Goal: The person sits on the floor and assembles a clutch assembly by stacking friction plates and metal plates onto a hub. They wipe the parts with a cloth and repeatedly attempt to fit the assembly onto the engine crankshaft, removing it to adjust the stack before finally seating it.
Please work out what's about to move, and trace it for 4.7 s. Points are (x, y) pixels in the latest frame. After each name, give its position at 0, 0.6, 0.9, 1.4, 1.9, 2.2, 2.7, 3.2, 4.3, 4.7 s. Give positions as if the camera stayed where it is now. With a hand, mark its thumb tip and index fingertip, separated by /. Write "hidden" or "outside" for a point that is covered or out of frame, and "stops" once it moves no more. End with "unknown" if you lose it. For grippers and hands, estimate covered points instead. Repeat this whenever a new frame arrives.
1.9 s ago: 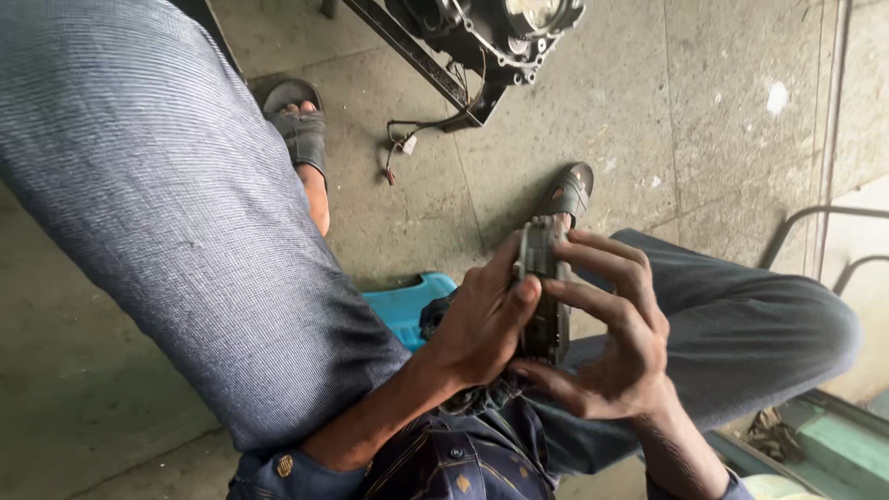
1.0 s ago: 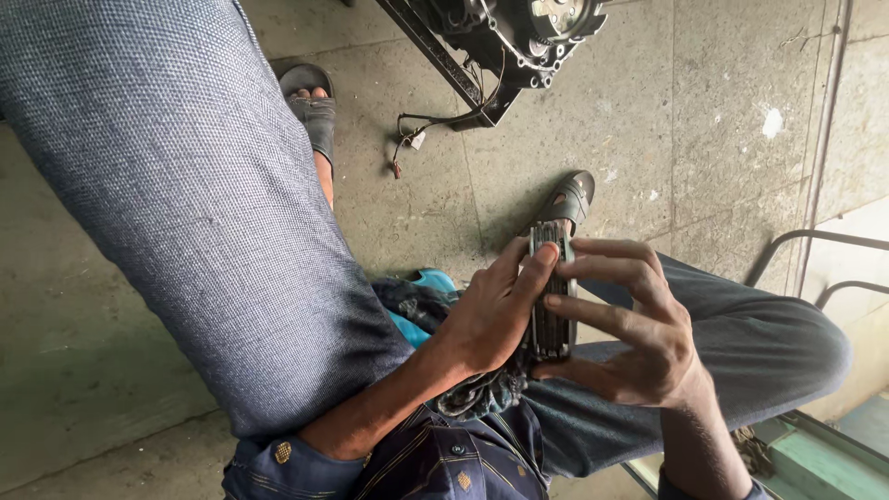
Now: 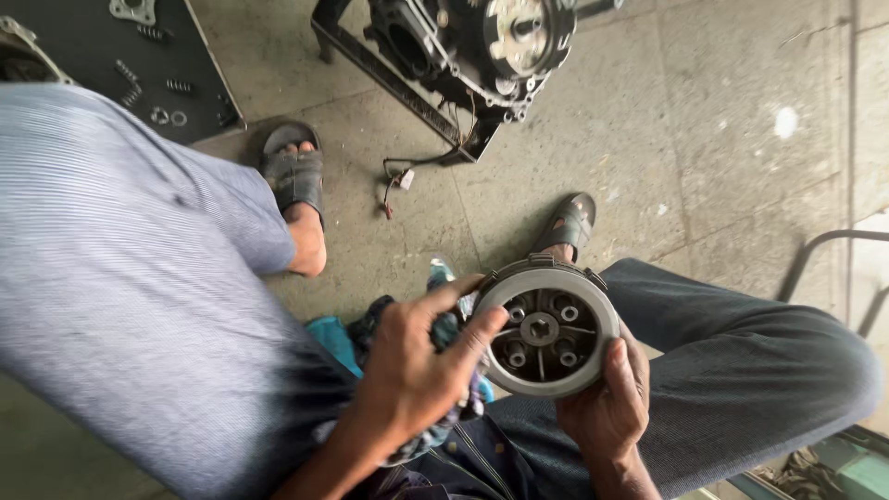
clutch hub with stacked plates: (542, 328) (544, 334) (520, 341) (506, 329) (496, 298) (509, 278) (572, 268) (641, 264) (536, 292) (503, 261)
dark patterned cloth: (438, 382) (441, 364) (422, 388) (401, 390) (393, 369) (424, 361) (461, 338) (547, 301) (458, 342) (395, 312)
left hand: (503, 314)/(486, 284) (505, 327)/(497, 323) (459, 326)/(464, 307) (437, 315)/(444, 282) (460, 303)/(452, 278) (495, 306)/(482, 287) (499, 292)/(469, 248) (560, 317)/(547, 295) (499, 317)/(502, 302) (485, 285)/(479, 266)
right hand: (625, 347)/(588, 297) (594, 347)/(568, 303) (557, 378)/(573, 321) (562, 378)/(589, 344) (527, 338)/(548, 301) (526, 318)/(533, 290) (583, 314)/(576, 281) (647, 310)/(619, 274) (588, 324)/(555, 290) (477, 342)/(484, 344)

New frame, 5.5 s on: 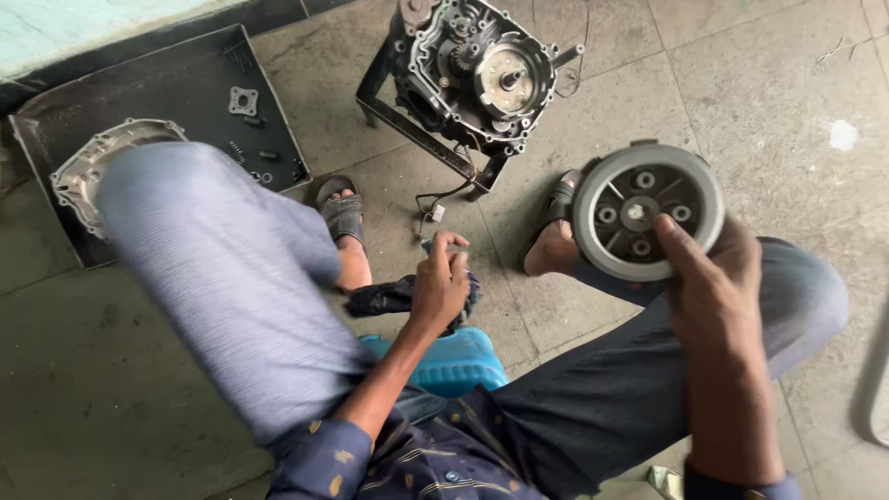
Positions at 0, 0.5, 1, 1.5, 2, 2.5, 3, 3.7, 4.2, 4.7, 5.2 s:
clutch hub with stacked plates: (645, 212) (629, 219) (566, 98) (554, 128) (562, 135) (557, 115) (566, 123) (519, 48) (543, 58) (532, 60) (540, 60)
dark patterned cloth: (414, 296) (403, 199) stops
left hand: (470, 244)/(465, 227) (507, 214)/(511, 201) (537, 65)/(524, 70) (484, 69)/(486, 4) (488, 85)/(495, 45) (492, 97)/(492, 50) (488, 93)/(493, 51) (493, 76)/(498, 47) (511, 49)/(513, 29) (510, 51)/(514, 35) (517, 56)/(522, 32)
right hand: (658, 223)/(656, 198) (653, 226)/(638, 215) (601, 133)/(583, 127) (571, 132)/(561, 132) (574, 138)/(572, 139) (571, 118)/(573, 109) (579, 120)/(591, 122) (596, 129)/(618, 102) (564, 128)/(553, 50) (539, 107)/(512, 51) (546, 98)/(528, 51)

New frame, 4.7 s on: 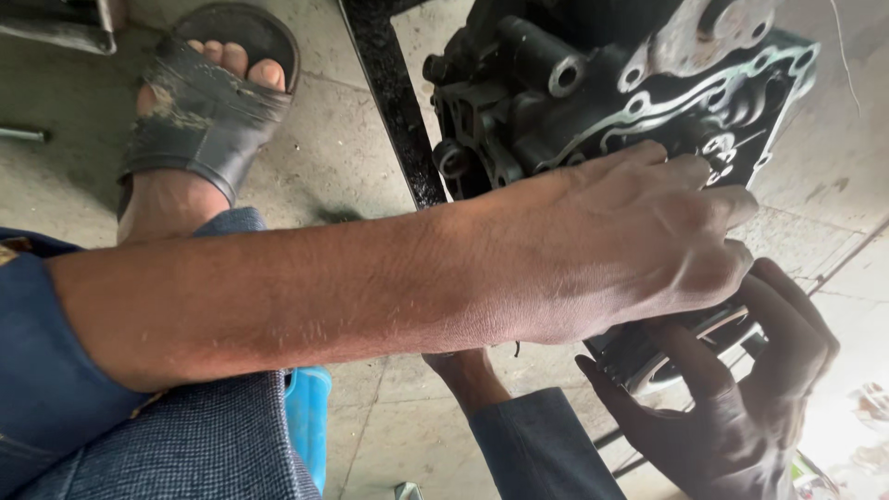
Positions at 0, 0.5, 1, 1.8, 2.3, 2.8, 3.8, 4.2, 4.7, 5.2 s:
clutch hub with stacked plates: (664, 340) (671, 347) (682, 335) (686, 332) (694, 337) (692, 339) (698, 339) (703, 337) (685, 341) (697, 359)
left hand: (651, 274)/(684, 260) (651, 289)/(697, 262) (645, 316)/(669, 292) (599, 334)/(620, 315) (611, 361)/(596, 345) (611, 315)/(613, 313) (624, 327)/(625, 311) (634, 335)/(637, 308) (611, 334)/(694, 298) (612, 347)/(704, 300)
right hand: (593, 357)/(657, 298) (614, 364)/(671, 308) (620, 361)/(756, 277) (611, 365)/(749, 282) (619, 370)/(757, 286) (630, 389)/(737, 287) (634, 384)/(765, 294) (622, 387)/(777, 283) (606, 342)/(667, 306) (626, 354)/(650, 346)

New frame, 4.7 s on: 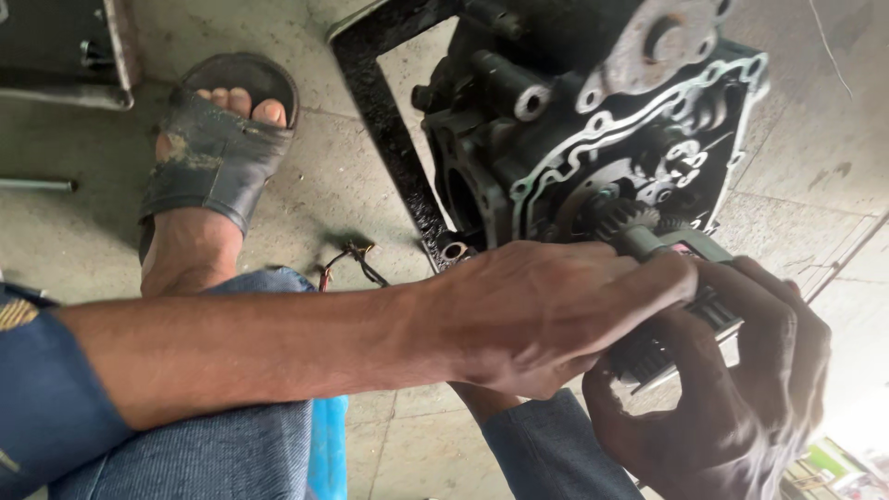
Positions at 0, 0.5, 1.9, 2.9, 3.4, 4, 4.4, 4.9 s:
clutch hub with stacked plates: (674, 333) (687, 351) (677, 350) (679, 356) (679, 346) (640, 353) (660, 348) (633, 340)
left hand: (605, 332)/(673, 292) (608, 344)/(682, 294) (624, 327)/(675, 311) (629, 341)/(683, 322) (674, 407)/(665, 316) (651, 394)/(605, 354) (683, 363)/(679, 288) (638, 375)/(637, 273)
right hand: (602, 340)/(655, 302) (623, 351)/(643, 341) (590, 412)/(715, 309) (607, 393)/(733, 298) (612, 377)/(711, 330) (662, 389)/(665, 356) (666, 391)/(664, 342) (655, 374)/(654, 341)

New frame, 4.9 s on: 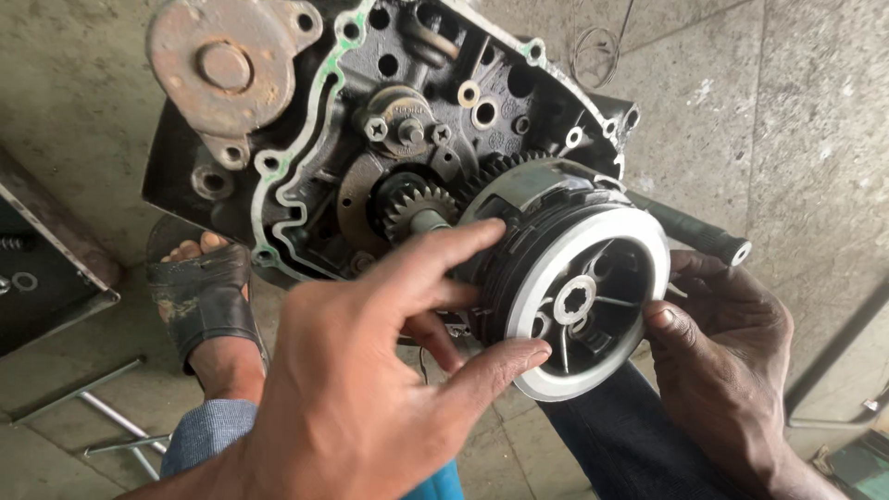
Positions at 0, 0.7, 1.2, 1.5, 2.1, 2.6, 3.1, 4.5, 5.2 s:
clutch hub with stacked plates: (572, 292) (595, 269) (560, 274) (540, 294) (545, 288) (570, 279) (587, 271) (602, 329) hidden
metal pressure plate with four posts: hidden hidden hidden hidden hidden hidden hidden (548, 236) (542, 257)
left hand: (525, 356)/(487, 234) (547, 327)/(514, 222) (552, 346)/(512, 191) (504, 320)/(518, 180) (467, 252)/(448, 193) (501, 324)/(499, 295) (520, 326)/(507, 302) (564, 429)/(512, 336) unknown
right hand: (652, 308)/(654, 262) (660, 305)/(659, 271) (673, 307)/(703, 281) (559, 374)/(618, 195) (542, 333)/(547, 186) (568, 334)/(538, 251) (554, 330)/(511, 260) (538, 375)/(634, 240) (833, 404)/(888, 306)

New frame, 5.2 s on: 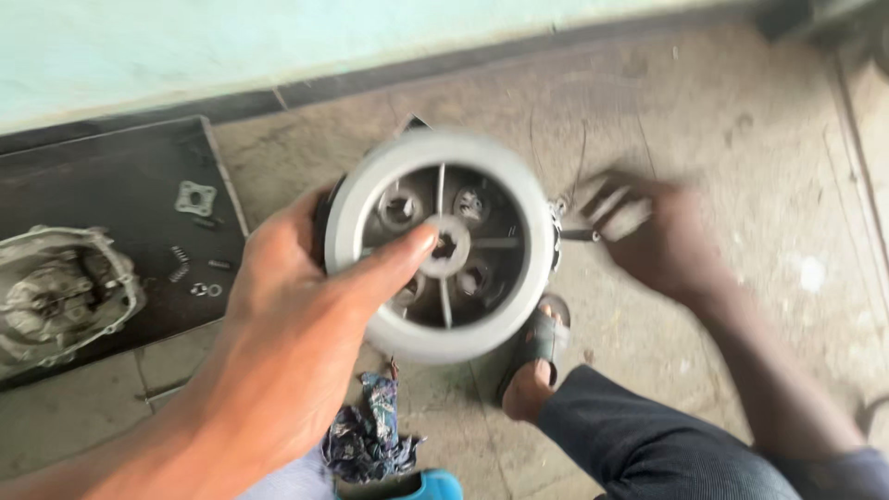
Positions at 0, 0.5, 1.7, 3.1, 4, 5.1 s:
clutch hub with stacked plates: (439, 246) (424, 451) outside outside outside outside
metal pressure plate with four posts: (511, 236) (511, 247) outside outside outside outside
left hand: (433, 241)/(441, 221) (397, 445)/(394, 398) outside outside outside outside
right hand: (581, 225)/(571, 184) (503, 232)/(512, 227) outside outside outside outside

